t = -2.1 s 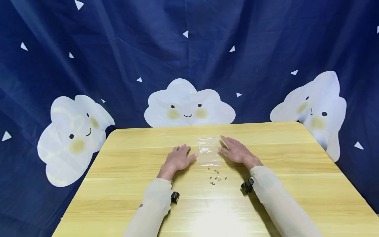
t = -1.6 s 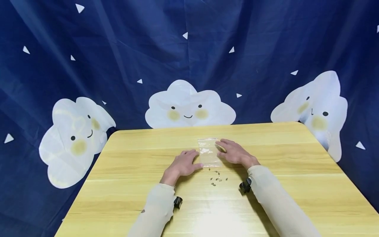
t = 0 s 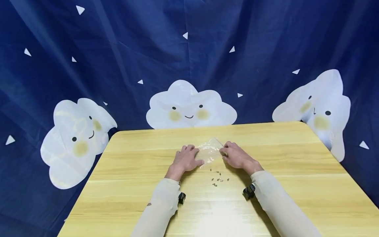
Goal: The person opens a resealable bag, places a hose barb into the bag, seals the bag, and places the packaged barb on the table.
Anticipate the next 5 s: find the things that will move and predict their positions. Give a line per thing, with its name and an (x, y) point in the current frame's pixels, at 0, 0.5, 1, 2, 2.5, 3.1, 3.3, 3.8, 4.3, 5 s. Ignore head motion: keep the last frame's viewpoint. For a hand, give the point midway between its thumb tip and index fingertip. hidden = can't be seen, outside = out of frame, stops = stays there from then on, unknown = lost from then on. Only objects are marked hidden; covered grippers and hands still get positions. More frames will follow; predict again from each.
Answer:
left hand: (200, 155) (201, 155) (202, 155) (206, 158) (212, 147) (212, 148) (211, 148) (210, 148) (213, 152) (204, 150)
right hand: (221, 156) (221, 156) (224, 154) (220, 146) (214, 148) (211, 151) (211, 150) (212, 148) (214, 149) (222, 148)

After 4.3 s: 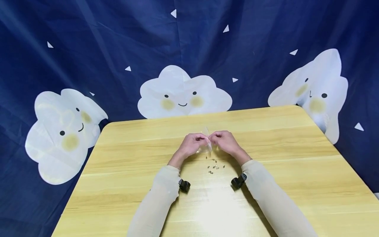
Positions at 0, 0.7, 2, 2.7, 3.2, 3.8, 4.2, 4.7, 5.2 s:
left hand: (208, 141) (199, 140) (203, 143) (207, 141) stops
right hand: (209, 139) (217, 137) (212, 141) (211, 140) (211, 140) (211, 138) (212, 139) (211, 139) (219, 149)

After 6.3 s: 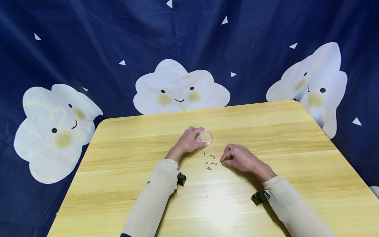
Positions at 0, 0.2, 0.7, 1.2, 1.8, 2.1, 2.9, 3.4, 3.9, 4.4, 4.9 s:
small metal hose barb: (222, 163) (222, 163) (222, 155) (217, 141) (209, 137) (208, 138) hidden hidden hidden hidden hidden
right hand: (220, 164) (221, 165) (222, 157) (216, 142) (209, 138) (208, 139) (213, 145) (214, 153) (213, 159) (212, 159) (215, 157)

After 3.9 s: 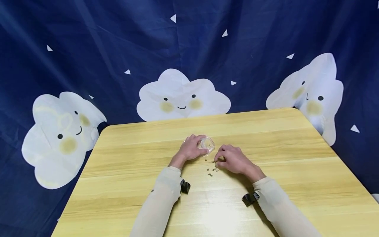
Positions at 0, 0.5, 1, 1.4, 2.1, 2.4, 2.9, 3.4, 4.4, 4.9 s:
small metal hose barb: (216, 163) (215, 163) (216, 160) (216, 155) (210, 145) (210, 145) hidden hidden hidden hidden
right hand: (214, 165) (213, 164) (216, 162) (216, 156) (210, 145) (209, 146) (214, 149) (215, 162) (215, 169) (216, 169)

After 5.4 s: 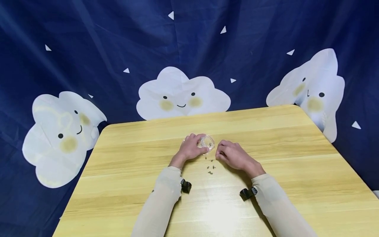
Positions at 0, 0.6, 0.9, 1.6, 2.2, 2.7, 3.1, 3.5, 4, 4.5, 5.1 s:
small metal hose barb: (217, 157) (213, 144) (211, 143) hidden hidden hidden hidden hidden hidden hidden hidden
small metal hose barb: (211, 160) (211, 160) (211, 160) (211, 160) (211, 160) (211, 160) (212, 159) (213, 156) (215, 145) (210, 144) hidden
right hand: (216, 158) (212, 144) (211, 144) (213, 150) (211, 160) (210, 162) (211, 161) (213, 157) (214, 147) (210, 144) (212, 148)

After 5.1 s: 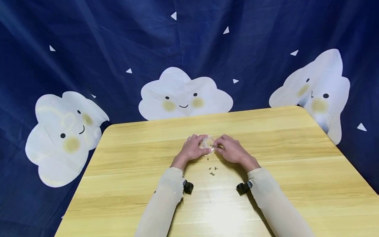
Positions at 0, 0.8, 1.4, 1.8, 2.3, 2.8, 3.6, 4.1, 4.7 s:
small metal hose barb: (217, 169) (217, 169) (216, 167) (217, 167) (218, 153) (213, 144) hidden hidden hidden
right hand: (214, 149) (215, 169) (215, 170) (217, 169) (218, 154) (213, 146) (217, 155) (216, 167) (214, 171)

